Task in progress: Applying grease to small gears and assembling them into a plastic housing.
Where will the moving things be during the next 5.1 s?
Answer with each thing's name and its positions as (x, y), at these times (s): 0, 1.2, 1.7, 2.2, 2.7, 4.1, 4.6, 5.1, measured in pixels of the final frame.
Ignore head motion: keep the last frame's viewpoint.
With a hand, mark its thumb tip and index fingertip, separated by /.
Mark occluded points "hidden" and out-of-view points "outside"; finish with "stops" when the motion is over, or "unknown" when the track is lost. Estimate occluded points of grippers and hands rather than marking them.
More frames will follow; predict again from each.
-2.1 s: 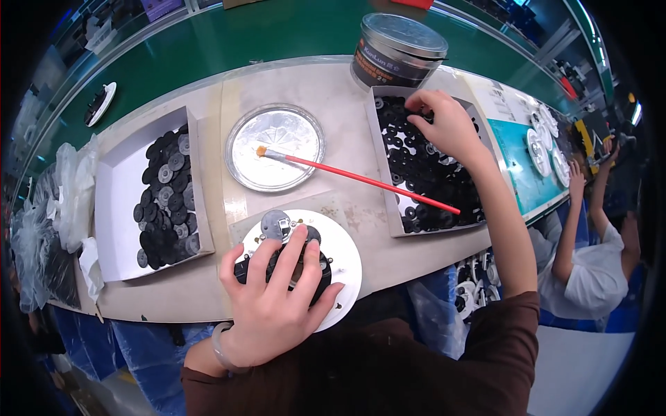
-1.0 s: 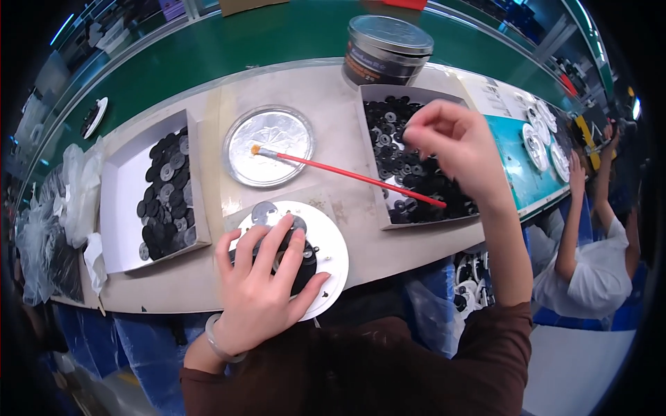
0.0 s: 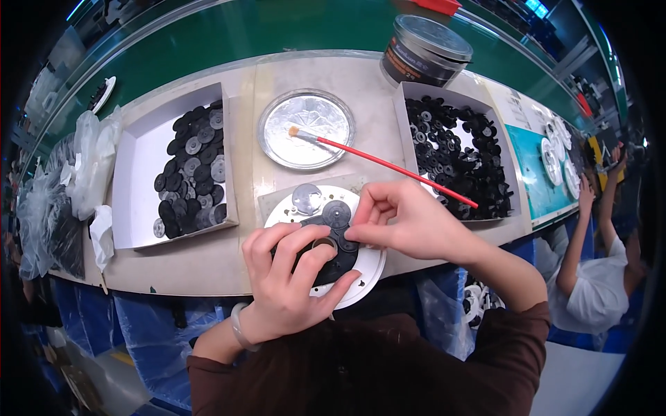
red-handled brush: (384, 163) (384, 163) (384, 163) (384, 163) (384, 163) (383, 164) (336, 78) (410, 76)
left hand: (343, 271)/(329, 251) (341, 276)/(343, 250) (344, 277)/(343, 249) (345, 278)/(344, 251) (345, 276)/(344, 247) (336, 269)/(337, 238) (341, 270)/(341, 239) (346, 271)/(343, 242)
right hand: (353, 230)/(367, 229) (358, 220)/(361, 217) (351, 229)/(362, 233) (344, 231)/(369, 236) (352, 223)/(367, 234) (439, 194)/(441, 171) (396, 82)/(398, 70) (476, 37)/(468, 30)

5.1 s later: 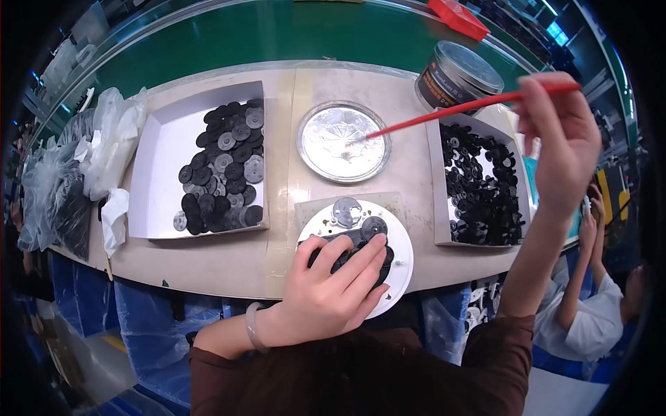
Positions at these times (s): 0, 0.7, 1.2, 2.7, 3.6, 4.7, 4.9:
red-handled brush: (458, 108) (446, 97) (427, 107) (510, 277) (513, 215) (445, 179) (445, 179)
round white housing with black mechanism: (355, 258) (356, 259) (356, 259) (350, 259) (352, 258) (267, 58) (272, 34)
left hand: (373, 283)/(374, 256) (374, 284)/(377, 257) (375, 284)/(377, 257) (366, 285)/(370, 263) (366, 283)/(368, 262) (269, 56)/(260, 47) (262, 39)/(263, 27)
right hand: (527, 88)/(519, 77) (384, 108)/(386, 106) (377, 115)/(378, 113) (491, 270)/(489, 263) (497, 207)/(487, 201) (548, 206)/(512, 229) (547, 219)/(515, 238)

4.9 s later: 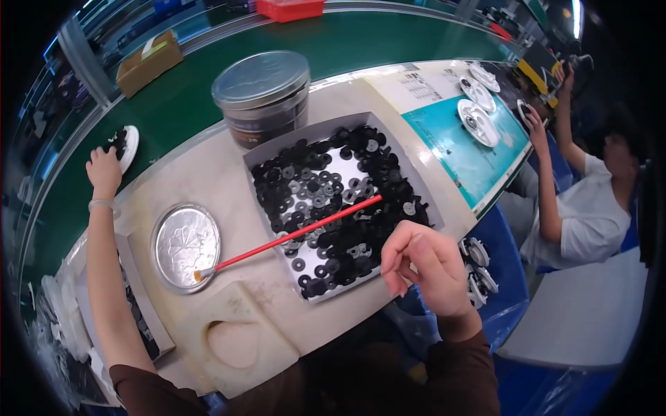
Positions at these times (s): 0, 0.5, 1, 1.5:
round white housing with black mechanism: (122, 150) (107, 166) stops
round white housing with black mechanism: hidden hidden (432, 261) (470, 285)
left hand: (117, 160)/(113, 149) (88, 179)/(91, 173) (104, 316)/(113, 318) (169, 329)/(165, 308)
right hand: (417, 226)/(386, 263) (488, 225)/(482, 227) (438, 256)/(444, 257) (502, 282)/(493, 253)

